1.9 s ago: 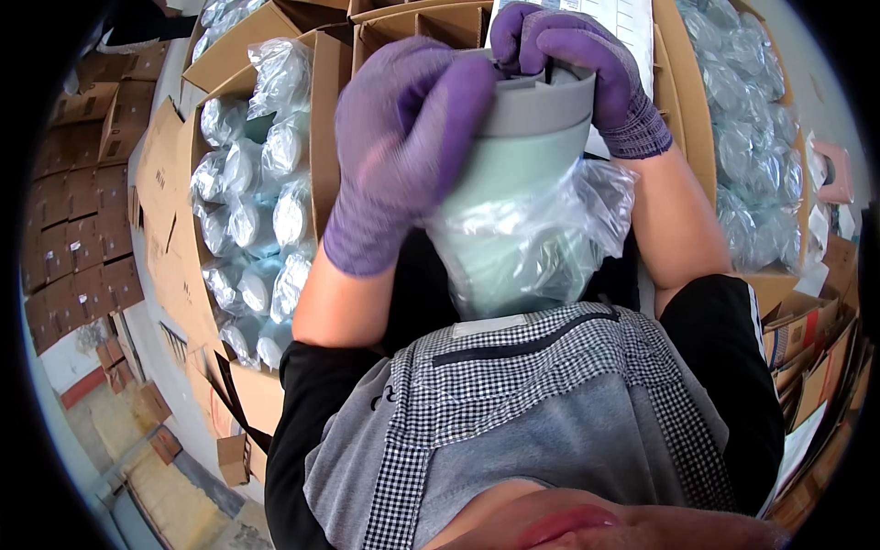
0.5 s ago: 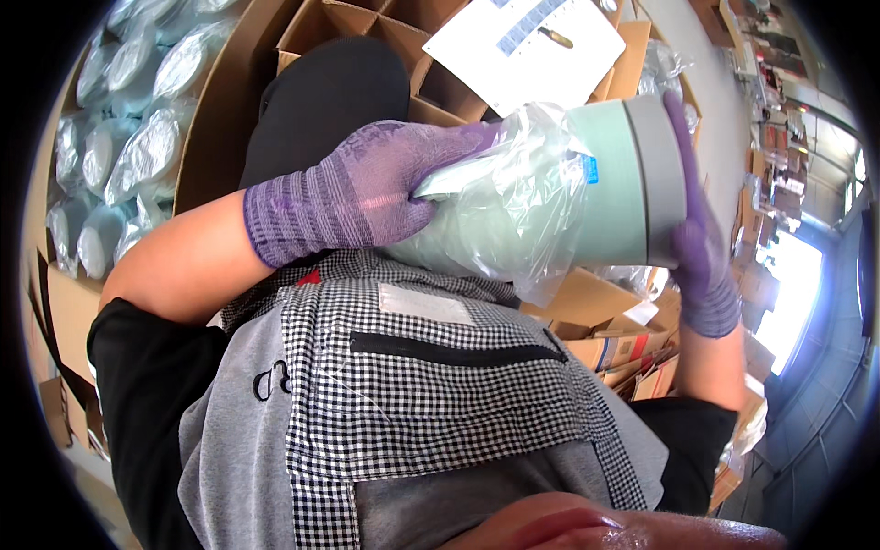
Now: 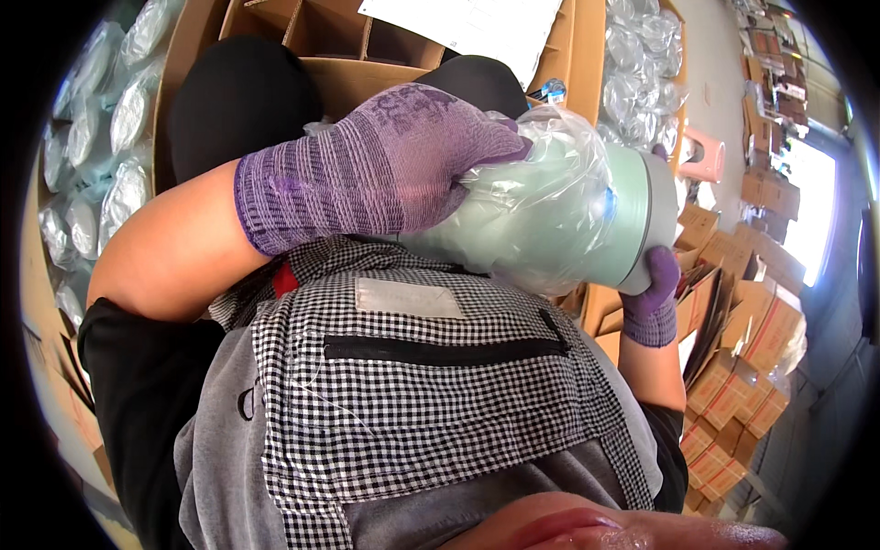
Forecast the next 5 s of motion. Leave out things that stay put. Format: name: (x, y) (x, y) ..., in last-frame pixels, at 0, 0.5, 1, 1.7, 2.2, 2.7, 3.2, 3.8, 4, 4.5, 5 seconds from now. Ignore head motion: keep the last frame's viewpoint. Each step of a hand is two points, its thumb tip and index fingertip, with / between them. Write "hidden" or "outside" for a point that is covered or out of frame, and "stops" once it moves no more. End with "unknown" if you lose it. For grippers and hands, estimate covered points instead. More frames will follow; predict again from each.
mint green vacuum flask with grey base: (529, 213) (465, 190) (476, 223) (473, 93) (507, 80) (556, 99) (531, 100) (577, 217) (566, 273) (593, 323) (674, 206)
clear plastic bag: (509, 206) (409, 155) (476, 223) (424, 161) (479, 174) (527, 200) (508, 191) (509, 220) (537, 267) (566, 311) (615, 340)
black Quality sticker: hidden hidden hidden (566, 96) (537, 76) (558, 106) (566, 84) (614, 293) hidden hidden hidden
small blue and white label: (606, 203) (512, 102) (578, 208) hidden hidden hidden hidden hidden hidden (672, 330) hidden
left hand: (479, 178)/(527, 141) (399, 118)/(424, 105) (455, 166)/(477, 140) (405, 14)/outside outside outside (706, 41)/(649, 2) (546, 116)/(522, 105) (542, 179)/(494, 146) (484, 290)/(449, 247) (618, 267)/(712, 127)
right hand: (663, 245)/(644, 160) (545, 280)/(568, 171) (616, 276)/(631, 170) outside outside (683, 41)/(640, 35) outside (725, 260)/(726, 239) (688, 304)/(692, 272) (681, 338)/(697, 305) unknown

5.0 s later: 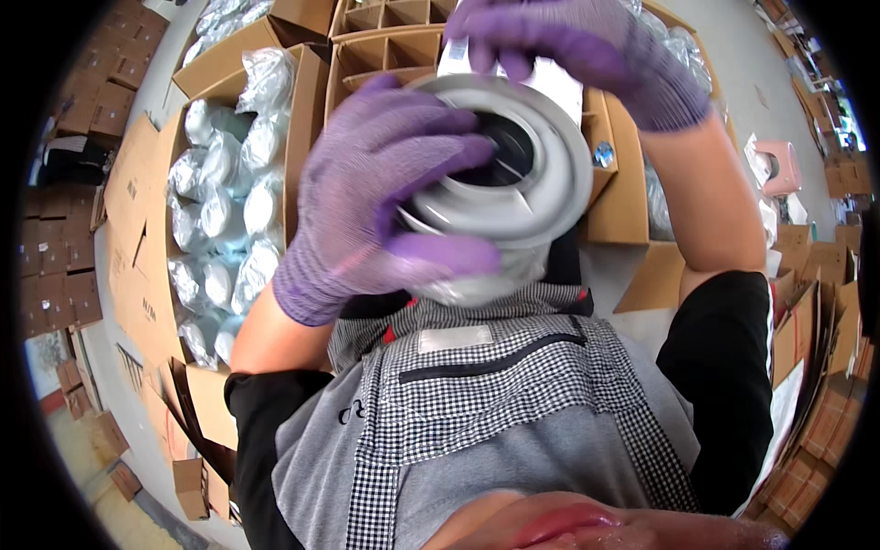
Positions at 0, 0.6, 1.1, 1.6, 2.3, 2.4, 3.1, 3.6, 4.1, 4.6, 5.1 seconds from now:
mint green vacuum flask with grey base: (484, 199) (441, 107) (443, 147) (447, 145) (450, 150) (447, 154) (518, 217) (445, 189) (432, 195) (425, 201) (426, 211)
clear plastic bag: (481, 282) (449, 159) (451, 208) (451, 207) (449, 210) (449, 215) (490, 264) (449, 239) (432, 234) (429, 241) (433, 268)
small scraper knife: hidden (510, 34) (494, 133) hidden hidden hidden hidden hidden (485, 300) (515, 265) (512, 173)
black Quality sticker: hidden (454, 133) (443, 137) (517, 188) (596, 155) stops
small blue and white label: hidden hidden hidden hidden hidden hidden (495, 185) (456, 158) (462, 148) (463, 148) (455, 148)
left hand: (473, 243)/(477, 149) (386, 62)/(407, 57) (380, 56)/(400, 47) (385, 59)/(404, 50) (366, 50)/(396, 44) (370, 50)/(393, 42) (548, 179)/(582, 103) (460, 91)/(441, 80) (457, 73)/(441, 66) (473, 69)/(440, 76) (467, 62)/(444, 75)
right hand: (475, 19)/(462, 47) (512, 41)/(502, 38) (504, 132)/(498, 134) (567, 136)/(559, 117) (615, 126)/(625, 108) (607, 88)/(622, 72) (617, 52)/(596, 63) (521, 310)/(497, 297) (483, 294)/(476, 265) (494, 279)/(488, 253) (509, 155)/(459, 134)

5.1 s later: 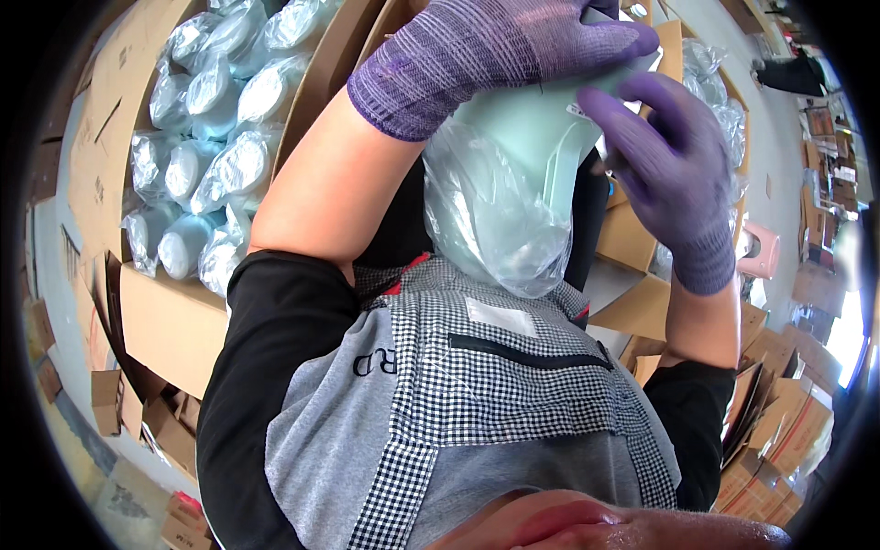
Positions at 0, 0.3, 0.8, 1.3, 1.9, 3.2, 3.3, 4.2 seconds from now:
mint green vacuum flask with grey base: (512, 158) (509, 160) (509, 158) (512, 158) (514, 158) (523, 147) (517, 150) (509, 115)
clear plastic bag: (492, 227) (490, 221) (493, 220) (496, 221) (496, 221) (502, 216) (501, 217) (518, 211)
small scraper knife: (605, 162) (653, 138) (614, 146) (616, 148) (633, 188) hidden hidden hidden
small blue and white label: (582, 109) (585, 107) (579, 106) (584, 111) (599, 119) (648, 170) (676, 149) hidden
left hand: (657, 43)/(605, 35) (655, 38)/(595, 31) (647, 31)/(591, 31) (648, 37)/(594, 32) (662, 48)/(604, 43) (650, 46)/(601, 35) (642, 43)/(594, 29) outside
right hand: (616, 145)/(594, 98) (619, 128)/(602, 88) (615, 130)/(595, 86) (615, 132)/(594, 88) (632, 164)/(610, 123) (661, 185)/(663, 165) (679, 152)/(687, 146) (627, 113)/(620, 110)

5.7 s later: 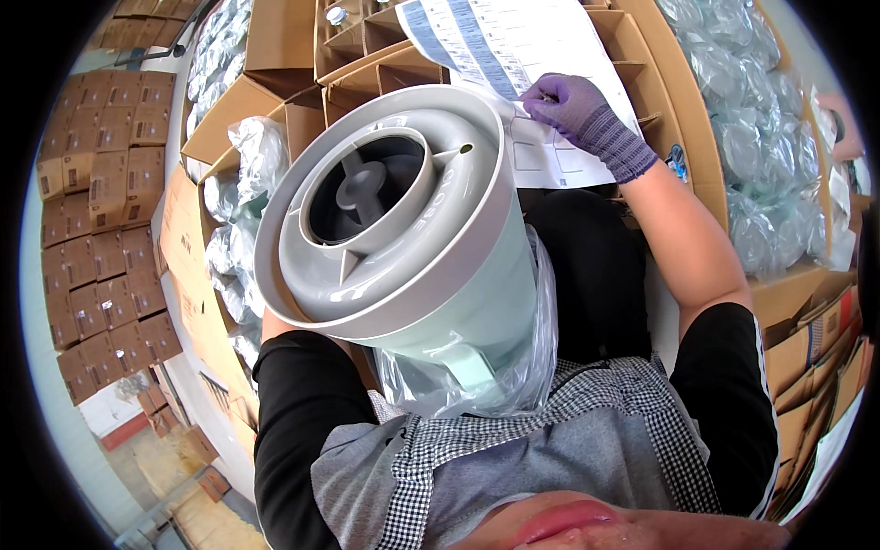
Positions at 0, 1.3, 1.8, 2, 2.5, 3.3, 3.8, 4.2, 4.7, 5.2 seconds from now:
mint green vacuum flask with grey base: (433, 261) (464, 276) (463, 281) (466, 272) (454, 262) (469, 260) (491, 425) (568, 362) (576, 345) (441, 363)
clear plastic bag: (474, 378) (474, 378) (474, 378) (474, 378) (474, 378) (472, 382) outside (508, 512) (585, 408) (460, 400)
small scraper knife: hidden (608, 152) (575, 162) (568, 160) (614, 116) hidden hidden (531, 73) stops
grey and white barcode label: (506, 107) (436, 308) (423, 301) (424, 282) (396, 300) (419, 300) (517, 430) (565, 487) hidden hidden
white label sheet: (529, 82) (544, 69) stops
left hand: (479, 105)/(489, 109) (380, 354)/(356, 324) (396, 322)/(358, 317) (387, 291)/(351, 293) (341, 296)/(277, 244) (386, 309)/(315, 205) outside outside (486, 406)/(491, 379) (255, 342)/(254, 292)
right hand: (524, 106)/(528, 102) (486, 266)/(500, 245) (474, 259)/(509, 268) (467, 252)/(500, 257) (532, 183)/(523, 160) (572, 391)/(546, 329) outside (617, 522)/(608, 465) (731, 454)/(736, 400) (688, 306)/(678, 298)

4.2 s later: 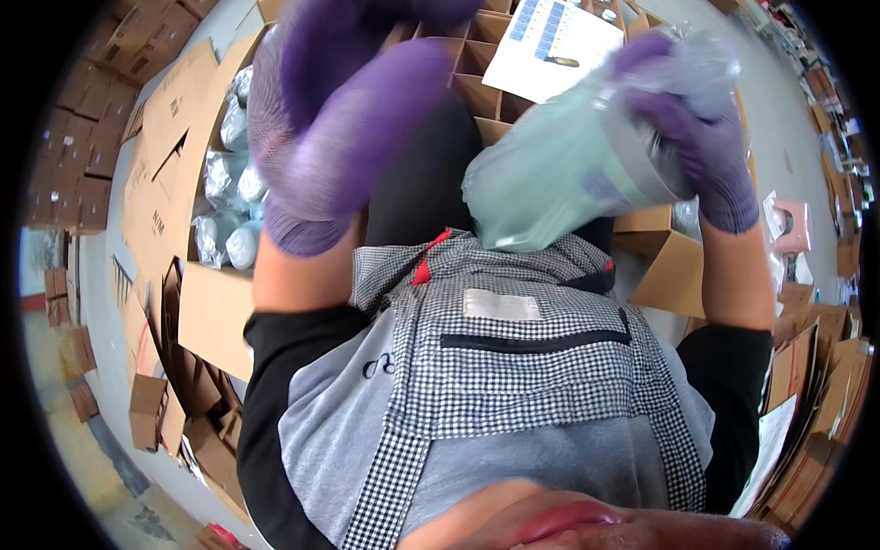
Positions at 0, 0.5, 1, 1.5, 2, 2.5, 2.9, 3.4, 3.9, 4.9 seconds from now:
mint green vacuum flask with grey base: (571, 168) (576, 228) (511, 152) (516, 93) outside (483, 8) (469, 15) outside (503, 4) (478, 38)
clear plastic bag: (571, 168) (597, 223) (525, 146) (502, 104) outside (474, 16) (463, 21) outside (493, 10) (474, 45)
left hand: (492, 60)/(509, 32) (483, 222)/(488, 210) (392, 30)/(401, 19) (440, 12)/(446, 6) (443, 12)/(448, 9) (443, 24)/(449, 20) (436, 38)/(416, 34) (468, 6)/outside (467, 18)/(467, 11) (440, 55)/(429, 51)
right hand: (656, 111)/(636, 77) (702, 307)/(692, 269) (643, 192)/(636, 188) (691, 92)/(683, 77) (690, 67)/(690, 63) (682, 55)/(684, 49) (723, 71)/(730, 62) (732, 122)/(741, 111) (675, 56)/(678, 52) (697, 103)/(700, 103)

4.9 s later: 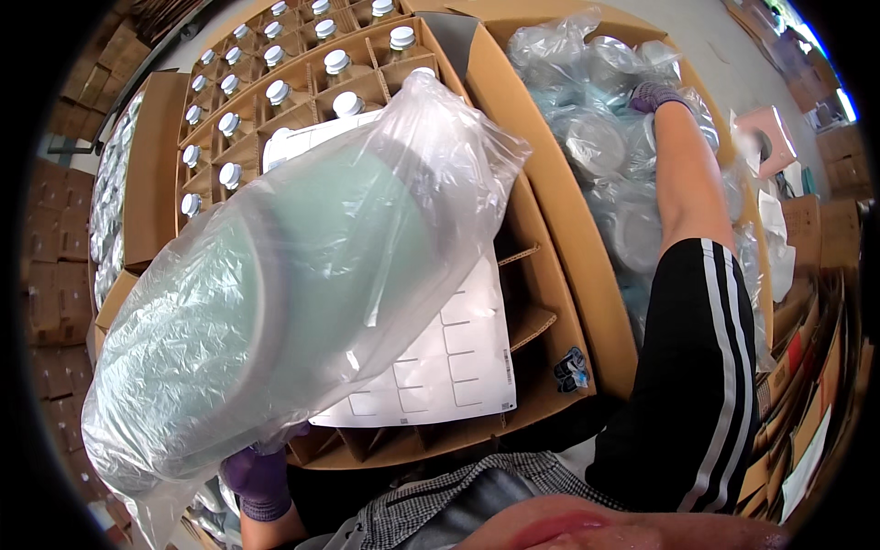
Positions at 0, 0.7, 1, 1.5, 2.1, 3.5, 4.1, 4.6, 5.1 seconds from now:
mint green vacuum flask with grey base: (275, 302) (286, 290) (278, 278) (689, 69) (673, 65) (606, 42) (678, 78) hidden hidden
clear plastic bag: (282, 302) (294, 291) (278, 278) (689, 69) (673, 65) (606, 42) (678, 78) hidden hidden
light blue flask in plastic bag: (609, 71) (631, 62) (721, 67) (778, 261) (768, 263) (763, 264) (771, 259) (760, 421) outside
left hand: (253, 433)/(243, 396) (238, 449)/(244, 405) (233, 438)/(227, 375) (649, 115)/(626, 106) (651, 113)/(660, 85) (604, 101)/(597, 78) (651, 111)/(633, 82) outside/(501, 402) outside
right hand: (639, 104)/(641, 97) (643, 75)/(652, 69) (759, 79)/(760, 72) (773, 331)/(777, 303) (771, 339)/(768, 312) (771, 339)/(768, 310) (772, 337)/(771, 310) (728, 450)/(745, 411) (423, 542)/(407, 513)

